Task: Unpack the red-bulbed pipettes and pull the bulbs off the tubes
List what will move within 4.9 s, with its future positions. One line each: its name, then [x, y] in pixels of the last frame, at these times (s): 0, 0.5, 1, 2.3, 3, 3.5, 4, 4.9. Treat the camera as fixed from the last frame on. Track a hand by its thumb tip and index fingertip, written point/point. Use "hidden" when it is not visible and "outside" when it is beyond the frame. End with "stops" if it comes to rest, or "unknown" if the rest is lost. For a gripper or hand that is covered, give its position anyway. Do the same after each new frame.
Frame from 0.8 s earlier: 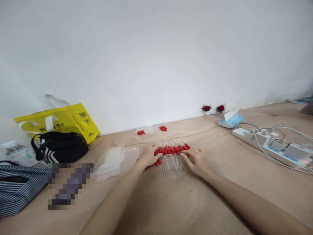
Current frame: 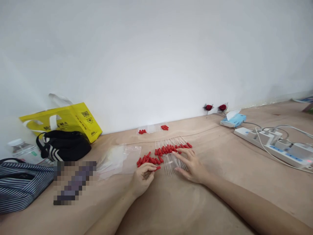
red pipette bulb: [157, 168] [163, 172] [163, 174] [146, 155] hidden hidden hidden hidden
clear pipette tube: [167, 164] [171, 171] [171, 173] [185, 157] hidden hidden hidden hidden
red pipette bulb: hidden hidden hidden [156, 153] [156, 151] [154, 147] [161, 175] [159, 178]
clear pipette tube: hidden hidden hidden [156, 145] [156, 144] [155, 139] [169, 171] [175, 174]
left hand: [153, 172]/[156, 171] [158, 175]/[162, 177] [164, 178]/[167, 171] [146, 157]/[148, 152] [160, 148]/[156, 152] [155, 147]/[154, 153] [159, 179]/[160, 182] [156, 178]/[159, 180]
right hand: [177, 168]/[173, 155] [173, 172]/[168, 168] [173, 173]/[167, 171] [188, 158]/[183, 156] [184, 163]/[181, 160] [182, 164]/[179, 159] [174, 176]/[169, 166] [179, 173]/[177, 175]

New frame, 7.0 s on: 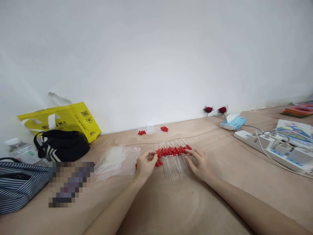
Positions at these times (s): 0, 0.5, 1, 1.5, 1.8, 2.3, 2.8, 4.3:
red pipette bulb: [155, 154] [165, 178] [165, 180] [166, 181] [165, 182] [145, 159] hidden hidden
clear pipette tube: [156, 147] [172, 176] [172, 180] [173, 181] [172, 181] [188, 155] [186, 164] hidden
red pipette bulb: hidden hidden hidden hidden hidden [156, 155] [156, 153] [162, 180]
clear pipette tube: hidden hidden hidden hidden hidden [156, 147] [156, 146] [170, 178]
left hand: [157, 153]/[159, 152] [159, 182]/[163, 184] [164, 183]/[168, 177] [162, 182]/[165, 187] [158, 182]/[163, 184] [143, 162]/[146, 158] [154, 154]/[152, 154] [161, 183]/[163, 178]
right hand: [187, 157]/[184, 154] [171, 177]/[167, 173] [171, 179]/[166, 176] [173, 180]/[170, 181] [175, 179]/[172, 180] [191, 160]/[185, 157] [186, 161]/[185, 164] [174, 178]/[166, 177]

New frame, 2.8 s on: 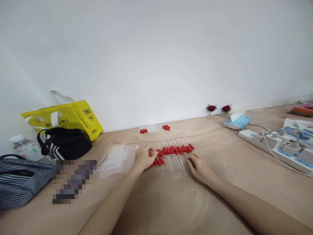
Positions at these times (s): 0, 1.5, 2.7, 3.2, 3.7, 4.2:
red pipette bulb: [158, 152] [164, 179] [148, 161] hidden hidden hidden
clear pipette tube: [158, 145] [172, 177] [188, 152] [192, 157] [190, 163] hidden
red pipette bulb: hidden hidden [158, 152] [159, 152] [158, 152] [155, 158]
clear pipette tube: hidden hidden [157, 145] [157, 145] [161, 148] [165, 152]
left hand: [156, 153]/[154, 153] [163, 182]/[165, 177] [150, 165]/[153, 162] [159, 150]/[156, 153] [159, 147]/[157, 149] [153, 158]/[155, 159]
right hand: [189, 160]/[187, 163] [176, 178]/[168, 176] [193, 157]/[186, 154] [196, 159]/[192, 159] [191, 160]/[186, 160] [189, 160]/[186, 149]

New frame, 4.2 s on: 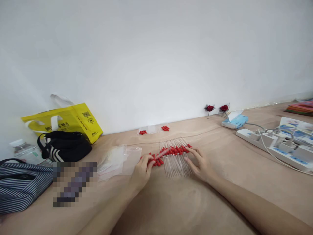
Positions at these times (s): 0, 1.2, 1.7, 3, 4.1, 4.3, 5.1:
red pipette bulb: [154, 159] [150, 179] [144, 152] hidden hidden hidden hidden
clear pipette tube: [163, 153] [187, 166] [192, 156] [191, 161] hidden hidden hidden
red pipette bulb: hidden hidden hidden [162, 150] [167, 180] [168, 182] [144, 164]
clear pipette tube: hidden hidden hidden [162, 142] [174, 180] [175, 182] [186, 156]
left hand: [152, 159]/[154, 160] [150, 179]/[154, 179] [145, 153]/[143, 152] [162, 147]/[162, 153] [167, 182]/[169, 182] [166, 183]/[169, 185] [142, 166]/[144, 162]
right hand: [187, 160]/[184, 150] [187, 168]/[182, 167] [197, 159]/[192, 158] [192, 157]/[188, 154] [176, 179]/[169, 178] [177, 181]/[170, 179] [189, 160]/[183, 157]

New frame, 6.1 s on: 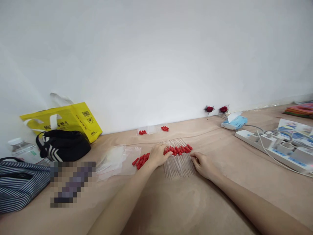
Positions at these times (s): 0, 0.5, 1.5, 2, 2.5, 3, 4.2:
red pipette bulb: [165, 152] [169, 146] [165, 180] [163, 180] [136, 158] hidden hidden
clear pipette tube: hidden [168, 141] [174, 179] [177, 179] [196, 153] [194, 161] hidden
red pipette bulb: hidden hidden hidden hidden [160, 154] [160, 154] [161, 171]
clear pipette tube: hidden hidden hidden hidden [160, 146] [160, 146] [167, 158]
left hand: [171, 153]/[170, 150] [171, 147]/[170, 144] [166, 182]/[168, 175] [160, 181]/[161, 185] [137, 159]/[136, 157] [149, 156]/[149, 157] [158, 177]/[162, 178]
right hand: [194, 158]/[189, 158] [195, 156]/[190, 156] [177, 179]/[173, 177] [185, 174]/[182, 176] [202, 157]/[196, 158] [193, 158]/[192, 164] [186, 165]/[183, 152]

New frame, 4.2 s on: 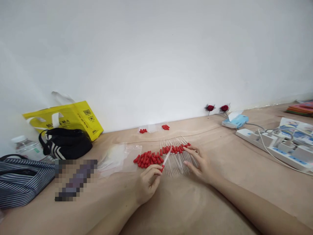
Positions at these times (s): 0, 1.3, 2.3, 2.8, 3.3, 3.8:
red pipette bulb: [162, 168] [151, 180] [144, 166] hidden hidden hidden
clear pipette tube: [167, 156] [181, 172] [193, 164] hidden hidden hidden
red pipette bulb: hidden [190, 145] [190, 145] [190, 147] [188, 145] [160, 160]
clear pipette tube: hidden [185, 139] [185, 139] [185, 140] [182, 138] [155, 148]
left hand: [158, 174]/[162, 176] [153, 182]/[155, 185] [147, 167]/[147, 165] [148, 169]/[149, 169] [158, 167]/[161, 165] [164, 161]/[166, 165]
right hand: [186, 163]/[183, 150] [184, 173]/[179, 173] [185, 160]/[184, 156] [187, 147]/[188, 146] [190, 144]/[187, 146] [177, 165]/[174, 164]

